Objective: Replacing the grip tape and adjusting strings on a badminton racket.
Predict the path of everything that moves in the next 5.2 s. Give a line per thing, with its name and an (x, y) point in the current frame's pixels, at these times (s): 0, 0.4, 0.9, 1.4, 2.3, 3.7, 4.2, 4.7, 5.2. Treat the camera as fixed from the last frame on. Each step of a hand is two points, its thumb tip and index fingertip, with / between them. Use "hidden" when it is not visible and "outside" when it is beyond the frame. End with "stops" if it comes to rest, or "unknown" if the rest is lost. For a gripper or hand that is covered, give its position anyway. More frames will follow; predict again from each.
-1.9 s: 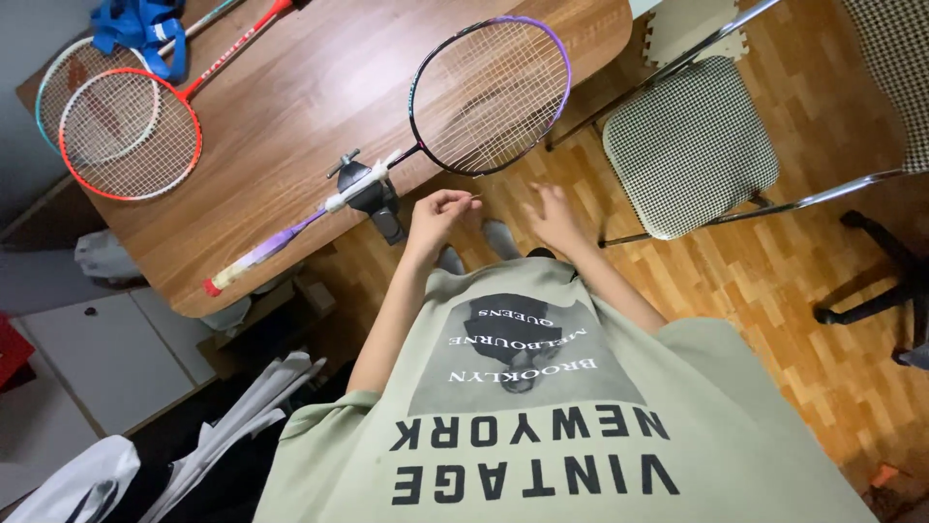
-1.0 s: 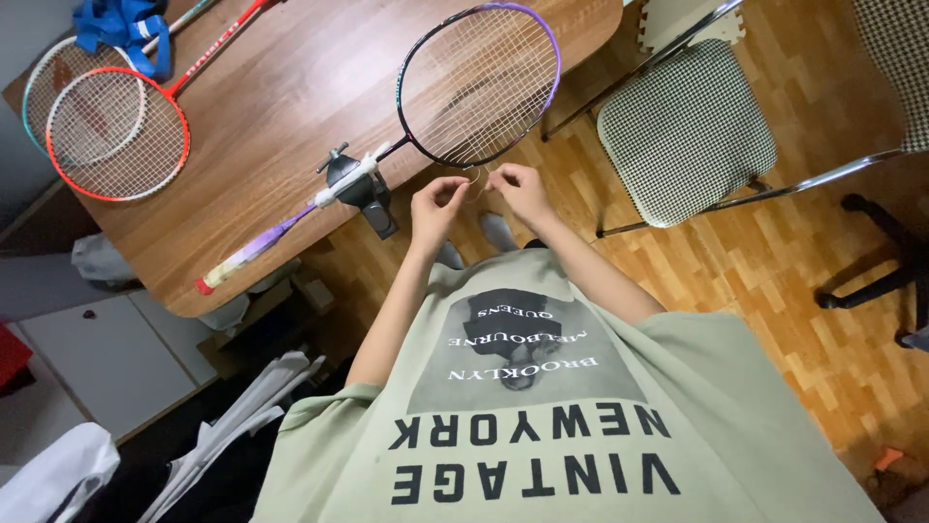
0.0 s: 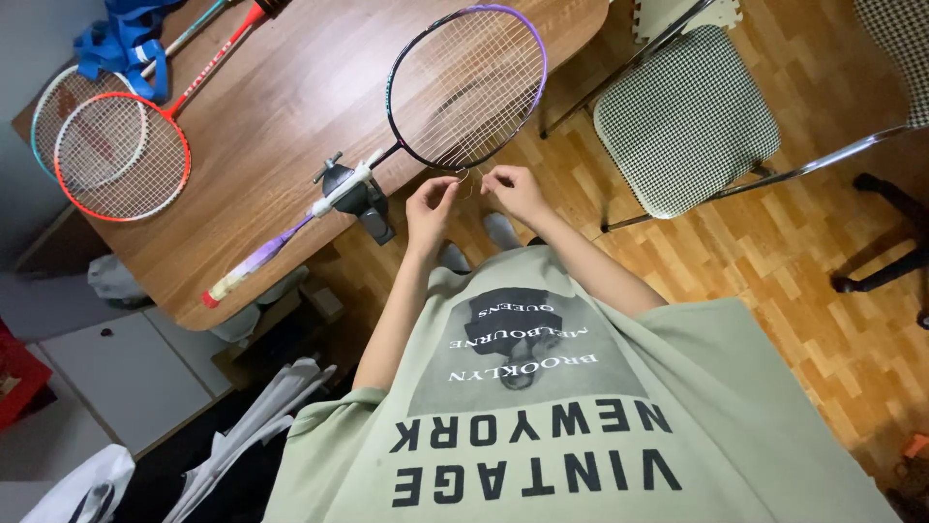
thin white racket string: (469, 174) (469, 173) (470, 174) (467, 174) (474, 170) (476, 168) (477, 170) (478, 188) (499, 178)
left hand: (455, 185)/(456, 181) (454, 182)/(455, 178) (458, 181)/(458, 175) (462, 185)/(462, 179) (467, 165)/(468, 158) (469, 163)/(471, 157) (467, 163)/(469, 159) (469, 185)/(467, 184) (491, 180)/(493, 175)
right hand: (484, 179)/(485, 191) (485, 179)/(486, 192) (484, 176)/(500, 174) (471, 178)/(468, 178) (476, 179)/(474, 178) (482, 173)/(486, 180) (482, 176)/(484, 182) (481, 199)/(483, 195) (500, 191)/(499, 187)

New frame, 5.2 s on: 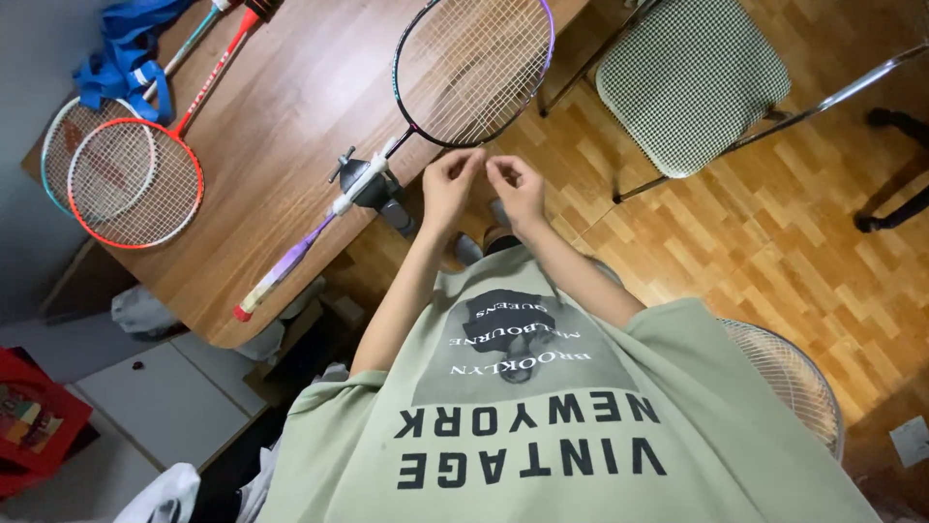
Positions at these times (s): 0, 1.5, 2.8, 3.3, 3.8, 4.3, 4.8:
thin white racket string: (485, 153) (484, 146) (503, 166) (426, 130) (428, 113) stops
left hand: (476, 156)/(478, 151) (471, 147)/(480, 135) (483, 155)/(481, 141) (420, 136)/(417, 126) (418, 116)/(414, 98) (421, 114)/(424, 99) (412, 110)/(419, 99)
right hand: (488, 166)/(487, 162) (490, 149)/(497, 147) (507, 168)/(520, 167) (438, 138)/(440, 133) (436, 114)/(439, 111) stops

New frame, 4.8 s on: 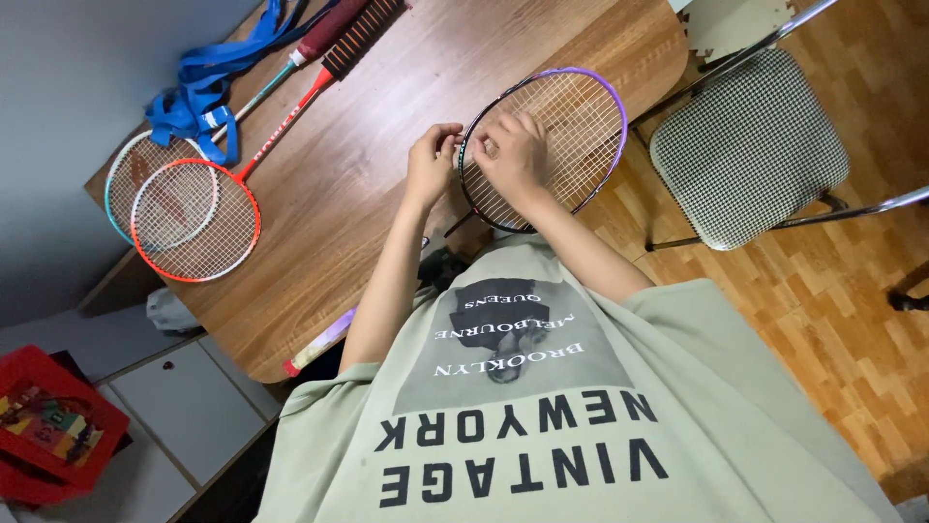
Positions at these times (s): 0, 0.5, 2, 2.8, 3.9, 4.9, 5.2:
thin white racket string: (467, 139) (467, 137) (459, 140) hidden (468, 120) (470, 110) (468, 109)
left hand: (451, 136)/(459, 127) (452, 137)/(461, 126) (442, 119)/(453, 122) (400, 187)/(418, 193) (437, 151)/(438, 128) (493, 130)/(499, 132) (492, 129)/(499, 135)
right hand: (476, 142)/(480, 141) (477, 142)/(480, 139) (465, 140)/(472, 136) (362, 278)/(350, 283) (478, 130)/(494, 99) (482, 101)/(496, 105) (481, 105)/(497, 104)

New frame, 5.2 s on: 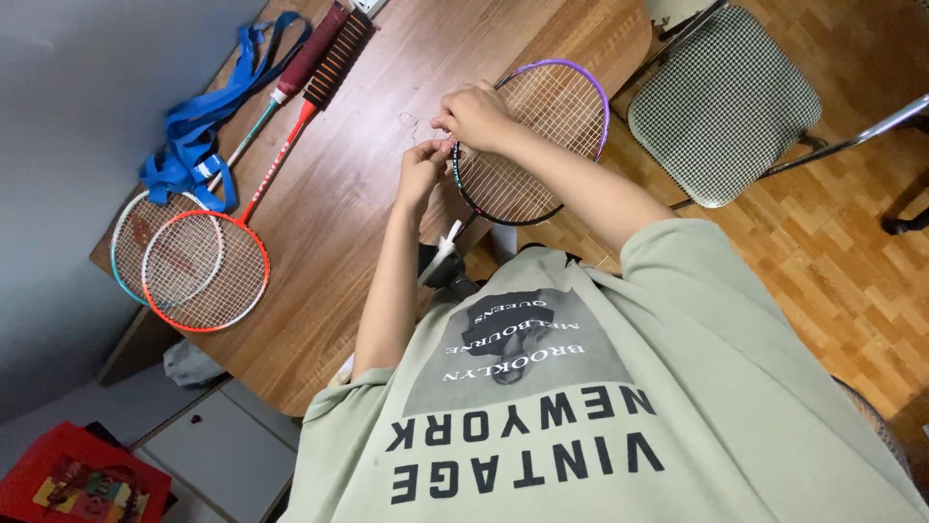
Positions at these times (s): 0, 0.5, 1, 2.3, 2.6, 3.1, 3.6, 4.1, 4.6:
thin white racket string: (421, 129) (421, 129) (420, 128) (419, 139) (421, 204) (484, 218) (493, 228) (486, 231) (482, 231)
left hand: (449, 144)/(456, 148) (450, 146)/(455, 145) (447, 142)/(452, 149) (447, 162)/(439, 163) (422, 208)/(424, 208) (493, 255)/(497, 256) (498, 235)/(501, 233) (482, 235)/(495, 229) (479, 234)/(492, 231)
right hand: (431, 124)/(448, 120) (431, 123)/(449, 121) (432, 126)/(450, 121) (432, 134)/(448, 127) (430, 207)/(423, 197) (488, 215)/(486, 208) (495, 224)/(496, 218) (489, 228)/(490, 221) (485, 228)/(487, 222)

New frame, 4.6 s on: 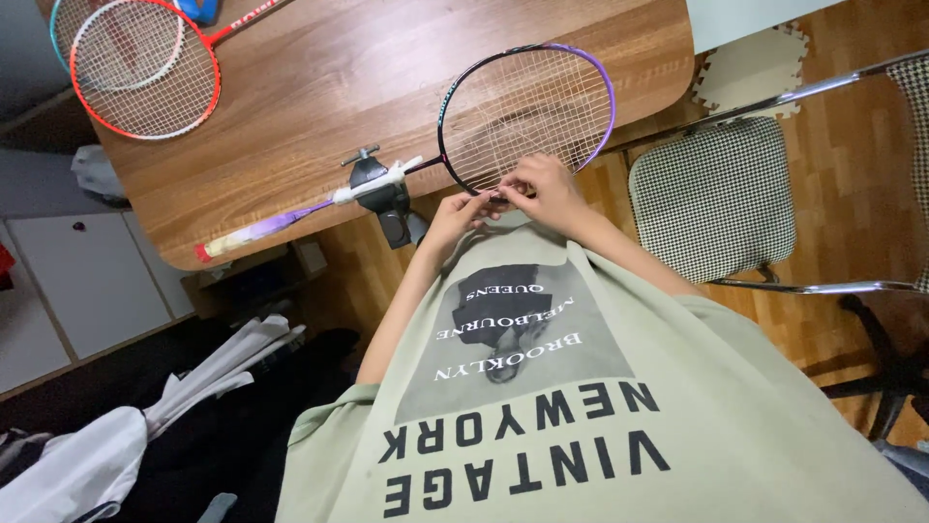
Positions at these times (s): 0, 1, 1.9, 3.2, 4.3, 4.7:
blue grip tape: (197, 9) (197, 9) (197, 9) (197, 9) (197, 9) outside
thin white racket string: (493, 193) (499, 205) (416, 226) (537, 224) hidden hidden
left hand: (485, 196)/(497, 199) (495, 212)/(501, 205) (199, 236)/(195, 227) (538, 219)/(544, 214) (388, 233)/(406, 234) (370, 251)/(390, 251)
right hand: (503, 191)/(508, 187) (501, 197)/(504, 193) (535, 251)/(535, 246) (534, 248)/(539, 248) outside outside

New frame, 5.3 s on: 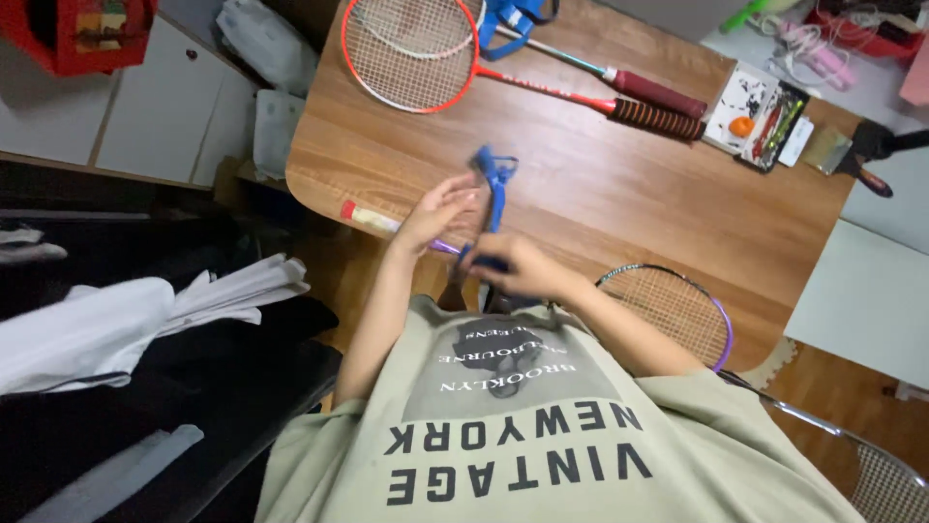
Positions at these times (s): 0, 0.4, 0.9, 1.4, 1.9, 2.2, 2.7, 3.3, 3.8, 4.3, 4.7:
blue grip tape: (493, 196) (560, 214) (586, 239) (518, 235) (442, 211) (414, 203) (457, 193) (450, 184) (455, 180) (441, 166) (495, 134)
left hand: (470, 196)/(474, 178) (446, 184)/(434, 148) (450, 187)/(446, 185) (390, 233)/(395, 225) (344, 223)/(350, 221) (335, 224)/(342, 221) (341, 217)/(348, 212) (342, 219)/(348, 218) (343, 213)/(347, 217) (329, 204)/(338, 183) (344, 211)/(350, 190)
right hand: (479, 277)/(468, 269) (606, 207)/(603, 191) (481, 226)/(488, 177) (417, 211)/(415, 210) (380, 186)/(382, 196) (370, 185)/(372, 196) (382, 165)/(392, 173) (356, 157)/(373, 158) (351, 179)/(371, 174) (372, 235)/(373, 229) (455, 193)/(480, 157)

